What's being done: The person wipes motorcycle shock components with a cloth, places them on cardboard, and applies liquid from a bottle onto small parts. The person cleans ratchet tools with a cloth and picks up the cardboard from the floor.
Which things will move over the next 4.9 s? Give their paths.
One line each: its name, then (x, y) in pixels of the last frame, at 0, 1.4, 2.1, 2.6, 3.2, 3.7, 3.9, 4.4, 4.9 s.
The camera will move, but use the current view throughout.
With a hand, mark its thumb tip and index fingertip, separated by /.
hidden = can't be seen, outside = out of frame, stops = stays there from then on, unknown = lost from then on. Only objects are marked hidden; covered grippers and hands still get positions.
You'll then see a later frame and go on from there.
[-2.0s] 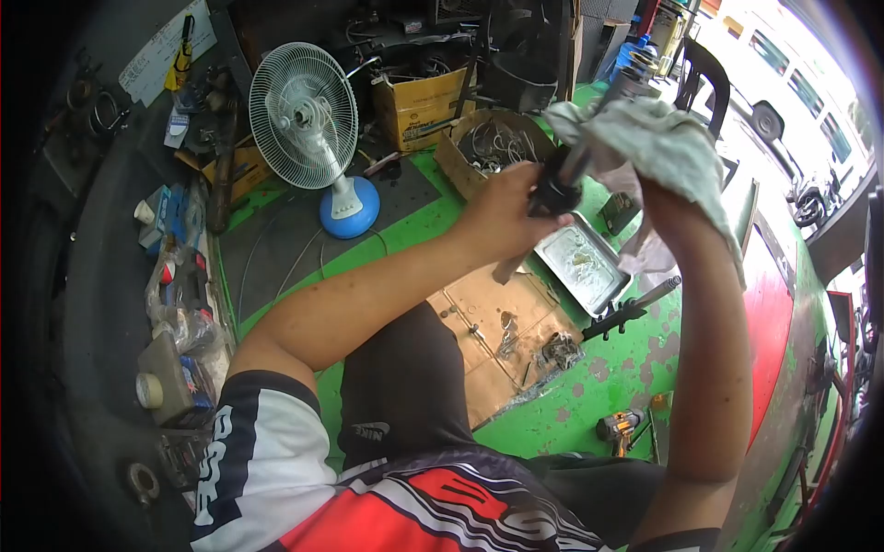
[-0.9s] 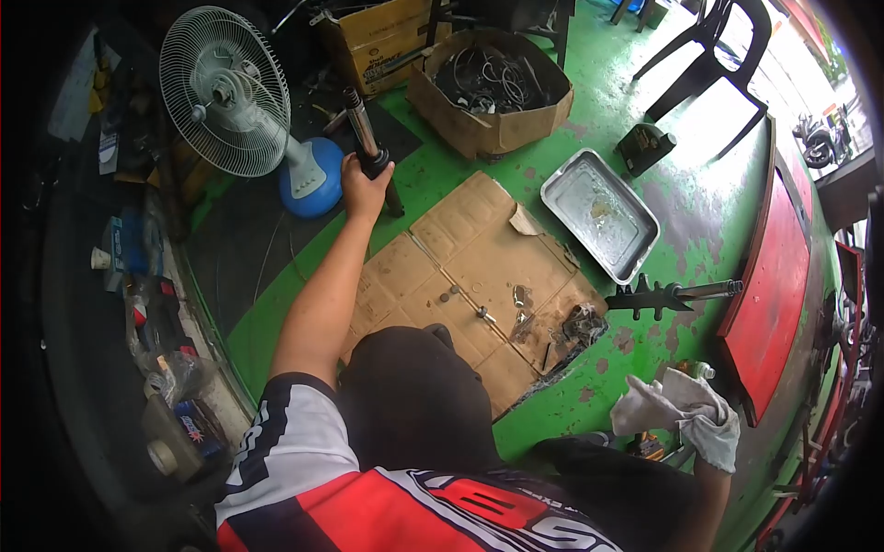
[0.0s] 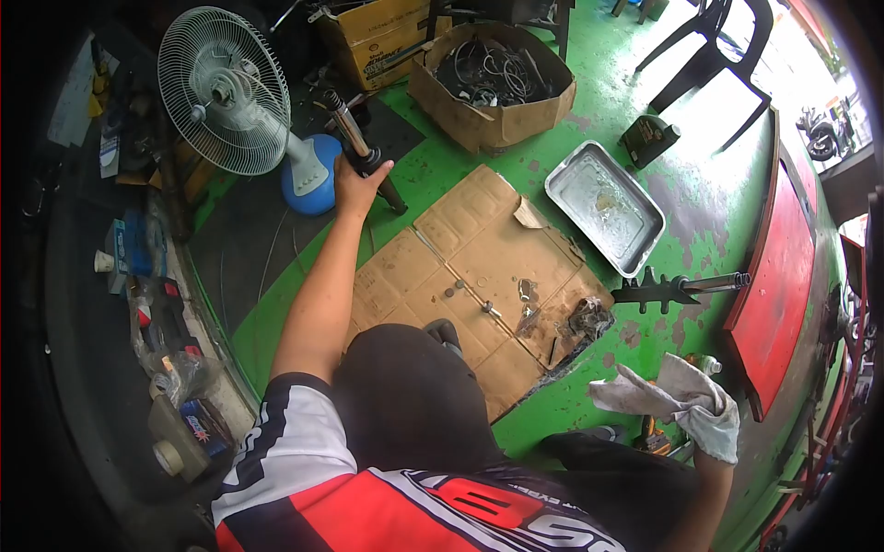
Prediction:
black and chrome fork leg with mounting lugs: (677, 288) (677, 288) (677, 288) (677, 288) (675, 285) (726, 311) (770, 345) (795, 412) (776, 427)
stained white cloth: (677, 400) (678, 401) (736, 423) (743, 456) (755, 480) (743, 474) (739, 477) (792, 470) (790, 481)
left hand: (389, 166)/(363, 151) (387, 170)/(356, 149) (449, 261)/(429, 269) (634, 307)/(651, 266) (681, 303)/(676, 289) (723, 338)/(725, 326) (762, 376)/(769, 356) (735, 453)/(766, 405) (689, 462)/(708, 430)
right hand: (679, 413)/(697, 383) (679, 416)/(699, 384) (728, 438)/(762, 406) (746, 457)/(773, 438) (755, 463)/(782, 441) (733, 465)/(763, 441) (730, 469)/(759, 442) (792, 476)/(825, 407) (811, 459)/(800, 445)

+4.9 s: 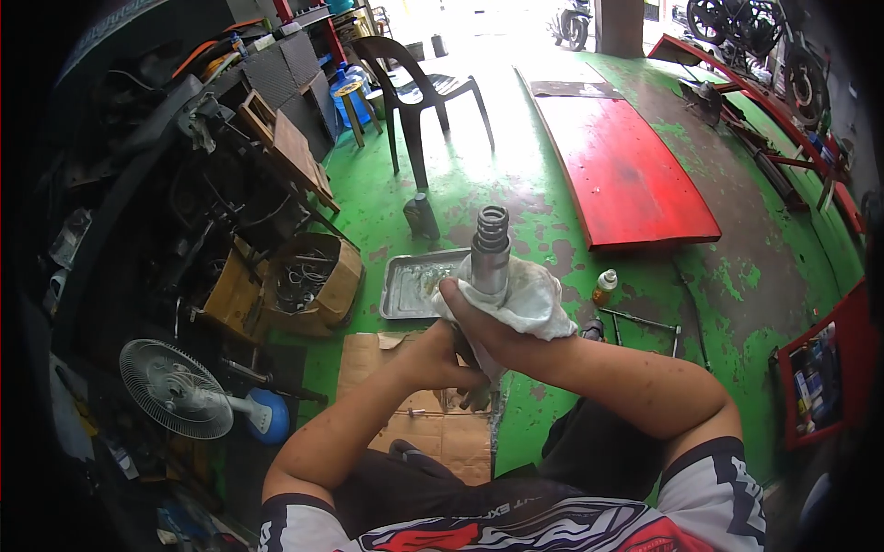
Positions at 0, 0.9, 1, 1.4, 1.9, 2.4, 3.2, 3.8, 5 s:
black and chrome fork leg with mounting lugs: (486, 297) (495, 294) (492, 289) (393, 353) (291, 354) (272, 407) (276, 350) (282, 339) (276, 345)
stained white cloth: (522, 304) (512, 308) (506, 306) (422, 331) (295, 365) (268, 360) (507, 298) (525, 298) (521, 312)
left hand: (480, 380)/(491, 349) (497, 362)/(480, 346) (486, 363)/(472, 348) (403, 383)/(402, 359) (312, 382)/(300, 366) (287, 413)/(272, 405) (288, 353)/(266, 343) (293, 342)/(271, 335) (282, 338)/(264, 342)
right hand: (437, 293)/(453, 293) (446, 288)/(458, 296) (438, 288)/(451, 294) (387, 366)/(387, 341) (270, 372)/(270, 351) (255, 370)/(253, 361) (506, 284)/(509, 275) (537, 283)/(543, 278) (535, 287)/(540, 287)

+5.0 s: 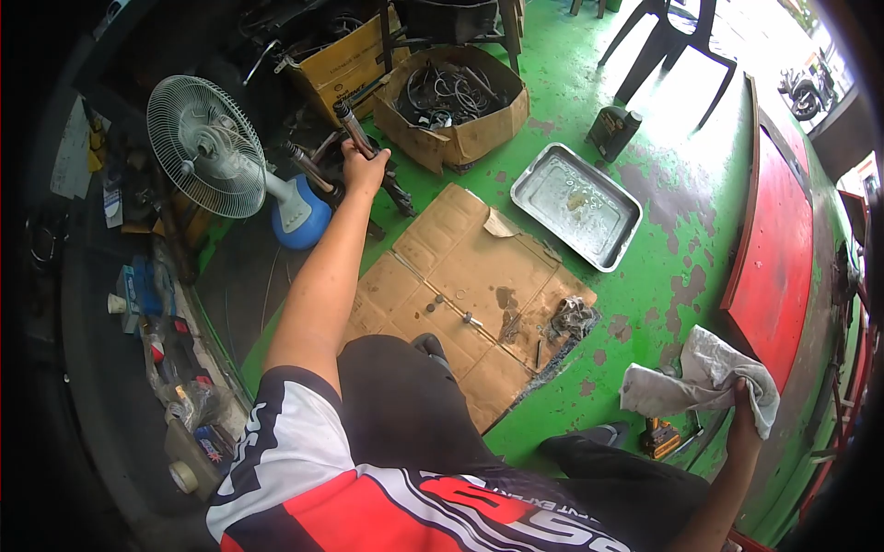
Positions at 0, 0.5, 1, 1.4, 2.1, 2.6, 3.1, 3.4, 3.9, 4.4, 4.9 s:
stained white cloth: (704, 379) (711, 381) (707, 384) (718, 386) (758, 396) (727, 392) (715, 381) (709, 369) (704, 368) (699, 363) (701, 374)
pair of small round metal fork plugs: (434, 304) (434, 304) (434, 304) (434, 304) (434, 304) (434, 304) (431, 301) (408, 278) (372, 254) stops
left hand: (387, 152)/(358, 142) (392, 162)/(344, 151) (402, 177)/(356, 169) (420, 219)/(389, 215) (463, 298)/(471, 286) (432, 306)/(433, 290) (435, 305)/(439, 296) (406, 281)/(407, 274) (374, 253)/(373, 243) (449, 304)/(444, 297) (457, 295)/(459, 288)
right hand: (739, 380)/(736, 376) (739, 383)/(737, 379) (740, 385)/(738, 380) (748, 390)/(749, 380) (763, 447)/(786, 417) (765, 409)/(771, 401) (757, 392)/(757, 381) (756, 379)/(756, 370) (743, 382)/(745, 371) (737, 376)/(734, 371) (739, 384)/(739, 379)

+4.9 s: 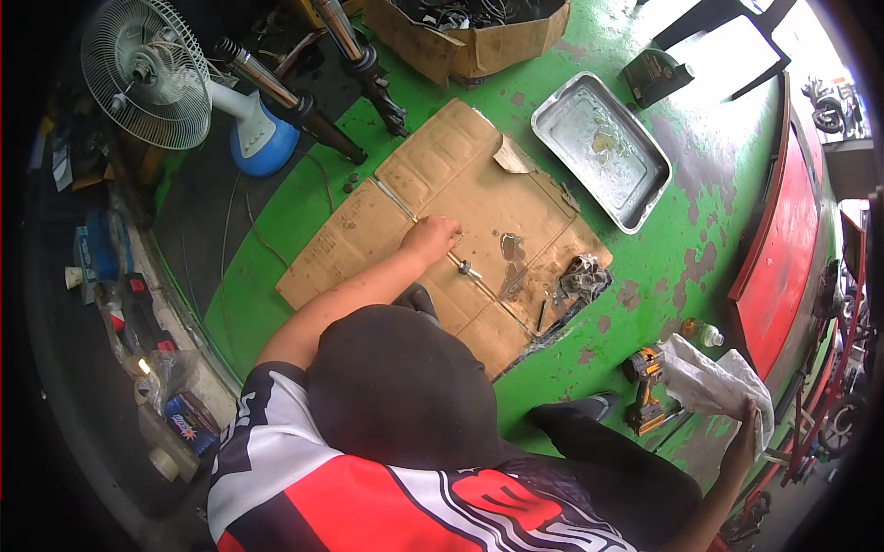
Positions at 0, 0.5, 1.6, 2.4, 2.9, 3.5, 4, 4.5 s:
stained white cloth: (716, 382) (719, 378) (716, 373) (719, 376) (724, 390) (605, 401) (616, 399) (616, 399)
dark bottle cap with white nozzle: (466, 268) (466, 268) (466, 268) (466, 268) (463, 268) (600, 226) (700, 367) (722, 366)
small thin metal retaining rings: (457, 236) (456, 235) (337, 179) hidden hidden hidden hidden hidden
left hand: (455, 240)/(457, 231) (456, 239)/(453, 234) (340, 175)/(333, 178) (391, 203)/(384, 198) (462, 279)/(475, 264) (612, 253)/(662, 229) (708, 390)/(752, 378) (729, 392)/(766, 389)
right hand: (750, 407)/(748, 398) (752, 407)/(749, 396) (750, 404)/(747, 391) (753, 402)/(755, 394) (746, 415)/(751, 407) (635, 459)/(640, 455) (715, 419)/(718, 374) (735, 393)/(734, 374)

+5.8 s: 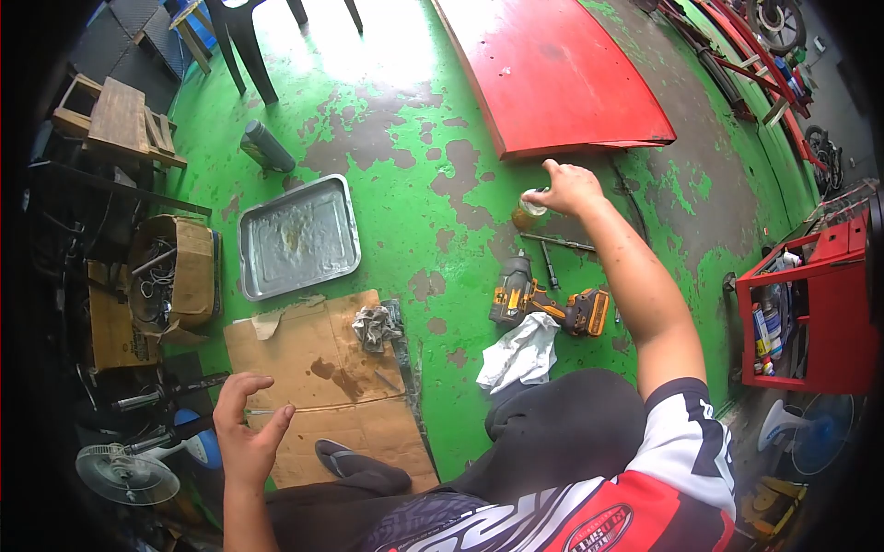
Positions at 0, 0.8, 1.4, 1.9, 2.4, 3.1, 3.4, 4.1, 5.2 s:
small plastic bottle of amber liquid: (529, 210) (529, 210) (525, 207) (488, 217) (286, 465) (227, 473) (262, 540) (660, 515) outside
dark bottle cap with white nozzle: (546, 193) (549, 194) (537, 193) (504, 195) (219, 499) (156, 470) outside hidden outside
left hand: (289, 413)/(266, 389) (279, 400)/(261, 374) (279, 399)/(260, 369) (313, 408)/(281, 368) (328, 493)/(267, 423) (272, 504)/(204, 447) (295, 541)/(243, 477) (533, 421)/(449, 319) outside/(522, 524)
right hand: (536, 188)/(552, 175) (530, 199)/(552, 193) (530, 215)/(542, 189) (491, 235)/(491, 195) (332, 507)/(219, 435) (201, 455)/(194, 411) (230, 546)/(200, 488) (717, 504)/(743, 436) outside

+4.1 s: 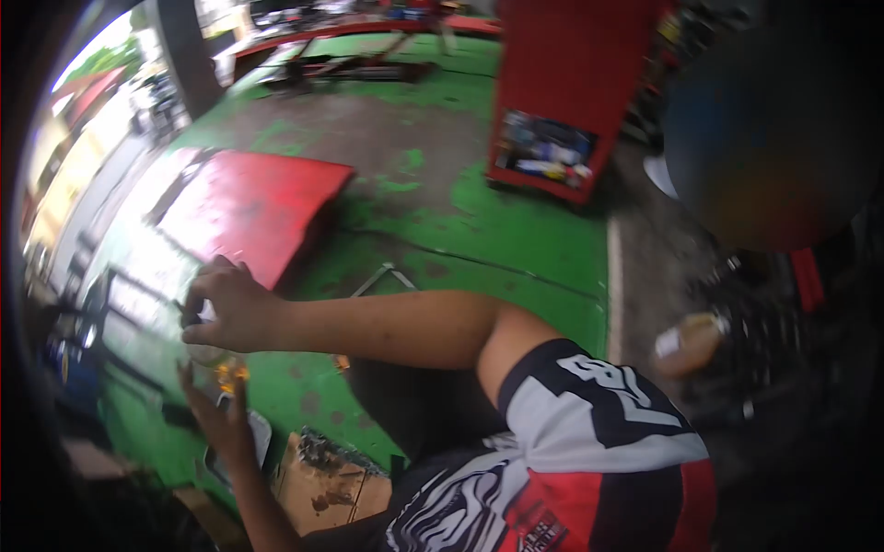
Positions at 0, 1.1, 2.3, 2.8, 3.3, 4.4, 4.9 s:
stained white cloth: (380, 383) (380, 383) (380, 383) (380, 383) (380, 383) (215, 487) outside
small plastic bottle of amber liquid: (218, 359) (676, 396) (698, 408) hidden hidden hidden hidden
dark bottle cap with white nozzle: hidden (695, 390) (718, 407) hidden hidden hidden hidden
left hand: (232, 378)/(183, 365) (343, 456)/(348, 448) (269, 429)/(265, 430) (268, 430)/(266, 432) (290, 483)/(279, 474) (220, 533)/(190, 516) outside
right hand: (195, 340)/(201, 323) (685, 388)/(691, 395) (612, 393)/(615, 397) (495, 368)/(491, 361) (386, 386)/(367, 376) (189, 507)/(191, 501) (223, 542)/(240, 531)

